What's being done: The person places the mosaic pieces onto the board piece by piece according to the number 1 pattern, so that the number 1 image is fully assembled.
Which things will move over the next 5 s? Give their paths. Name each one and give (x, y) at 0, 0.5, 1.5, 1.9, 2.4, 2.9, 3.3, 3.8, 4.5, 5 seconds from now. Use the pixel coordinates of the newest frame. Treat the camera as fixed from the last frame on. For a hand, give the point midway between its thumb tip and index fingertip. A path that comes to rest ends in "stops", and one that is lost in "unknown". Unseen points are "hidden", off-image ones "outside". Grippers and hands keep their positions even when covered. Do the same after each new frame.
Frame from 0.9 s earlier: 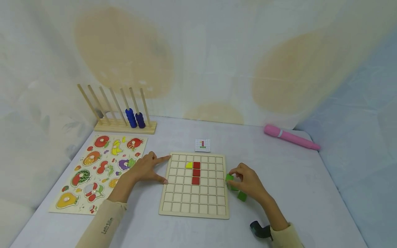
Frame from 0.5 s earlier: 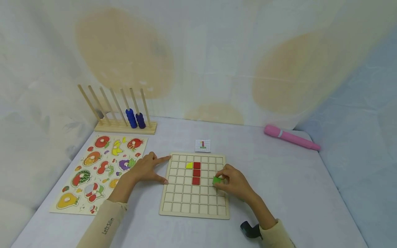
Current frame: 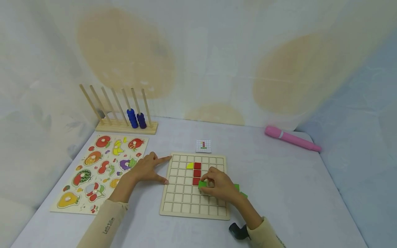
green square mosaic tile: (203, 185) (190, 189) stops
green square mosaic tile: (236, 187) (236, 187) (236, 187) (236, 187) (236, 187) (236, 187) (236, 187) (234, 186) (221, 183) (207, 186)
right hand: (201, 186) (189, 190) (188, 188) (206, 184) (223, 184) (232, 186) (235, 188) (234, 188) (220, 185) (207, 188)

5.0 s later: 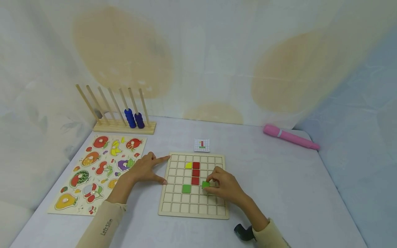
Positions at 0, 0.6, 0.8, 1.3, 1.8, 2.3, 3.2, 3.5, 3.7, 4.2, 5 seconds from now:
green square mosaic tile: (206, 185) (196, 188) stops
green square mosaic tile: (242, 196) (242, 196) (242, 196) (242, 196) (242, 196) (242, 196) (242, 196) (242, 195) (243, 195) (240, 191) (212, 187)
right hand: (206, 187) (196, 190) (195, 191) (196, 190) (207, 189) (219, 188) (236, 191) (239, 194) (240, 196) (237, 194) (210, 189)

